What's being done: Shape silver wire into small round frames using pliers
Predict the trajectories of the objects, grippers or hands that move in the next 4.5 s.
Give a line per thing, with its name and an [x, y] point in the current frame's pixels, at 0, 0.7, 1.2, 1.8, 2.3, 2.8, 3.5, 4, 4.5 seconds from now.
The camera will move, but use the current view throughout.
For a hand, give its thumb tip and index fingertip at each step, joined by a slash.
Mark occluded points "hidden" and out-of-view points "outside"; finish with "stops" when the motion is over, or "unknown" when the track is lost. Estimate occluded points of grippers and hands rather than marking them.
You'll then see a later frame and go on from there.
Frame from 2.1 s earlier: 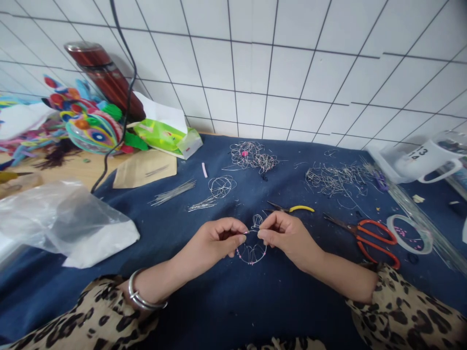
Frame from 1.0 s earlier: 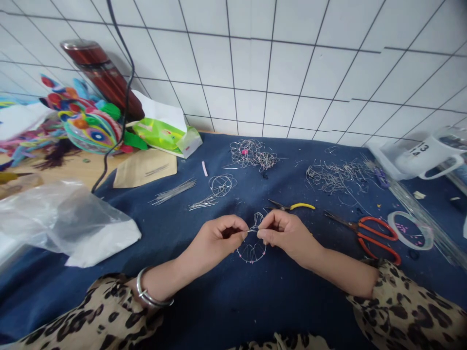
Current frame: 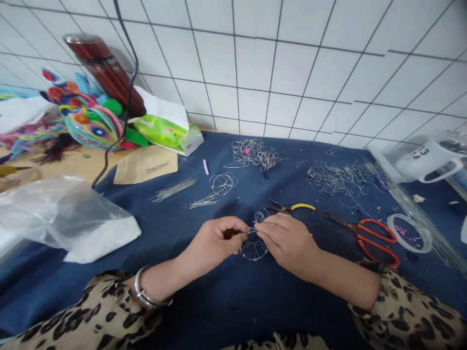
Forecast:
round silver wire frame with pink beads: [253, 246] [249, 247] [249, 248] [251, 252] [252, 256] [251, 252] [247, 247] [246, 245] [245, 242]
yellow-handled pliers: [290, 208] [290, 208] [290, 208] [290, 208] [290, 208] [290, 215] [289, 220] [280, 226] [276, 231]
right hand: [263, 234]/[255, 229] [265, 245]/[252, 236] [263, 245]/[252, 237] [261, 237]/[252, 231] [249, 228]/[242, 222] [291, 235]/[290, 207] [305, 226]/[291, 213] [280, 240]/[279, 225] [276, 242]/[273, 226]

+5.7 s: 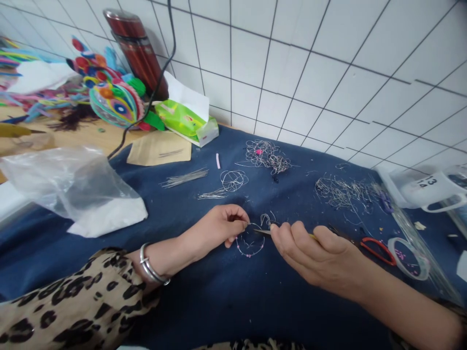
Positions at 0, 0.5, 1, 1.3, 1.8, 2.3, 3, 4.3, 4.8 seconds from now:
round silver wire frame with pink beads: [250, 240] [250, 240] [249, 242] [251, 241] [251, 240] [250, 242] [253, 242] [249, 261] [248, 260]
yellow-handled pliers: [274, 233] [268, 237] [272, 238] [269, 232] [267, 235] [261, 239] [283, 227] [282, 236] [279, 237]
left hand: [247, 225]/[249, 225] [246, 227]/[249, 225] [246, 228]/[249, 227] [247, 226]/[250, 225] [245, 227]/[249, 226] [246, 228]/[251, 227] [249, 230]/[253, 228] [250, 245]/[253, 244] [249, 246]/[253, 241]
right hand: [296, 251]/[268, 244] [285, 255]/[267, 237] [289, 244]/[275, 231] [289, 245]/[273, 230] [288, 257]/[272, 237] [277, 252]/[264, 236] [287, 233]/[283, 217] [284, 253]/[274, 236] [280, 255]/[269, 238]

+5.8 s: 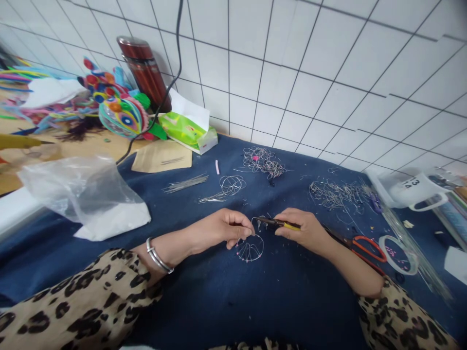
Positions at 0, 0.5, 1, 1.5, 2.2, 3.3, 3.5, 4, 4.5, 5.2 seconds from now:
yellow-handled pliers: [279, 223] [280, 232] [279, 231] [280, 229] [278, 230] stops
right hand: [277, 232]/[273, 224] [279, 243]/[275, 230] [276, 241]/[273, 230] [276, 238]/[276, 227] [275, 240]/[275, 228] [273, 239]/[275, 226] [272, 238]/[273, 227] [272, 236]/[273, 228] [271, 236]/[272, 227] [273, 240]/[273, 228]

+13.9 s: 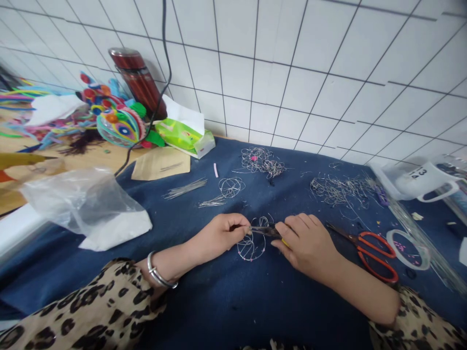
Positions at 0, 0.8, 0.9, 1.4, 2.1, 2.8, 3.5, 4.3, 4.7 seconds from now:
right hand: [277, 242]/[278, 228] [278, 243]/[277, 229] [277, 243]/[277, 229] [276, 243]/[278, 231] [277, 245]/[278, 232] [277, 245]/[278, 233] [275, 243]/[278, 234] [272, 245]/[276, 239] [271, 245]/[274, 238]

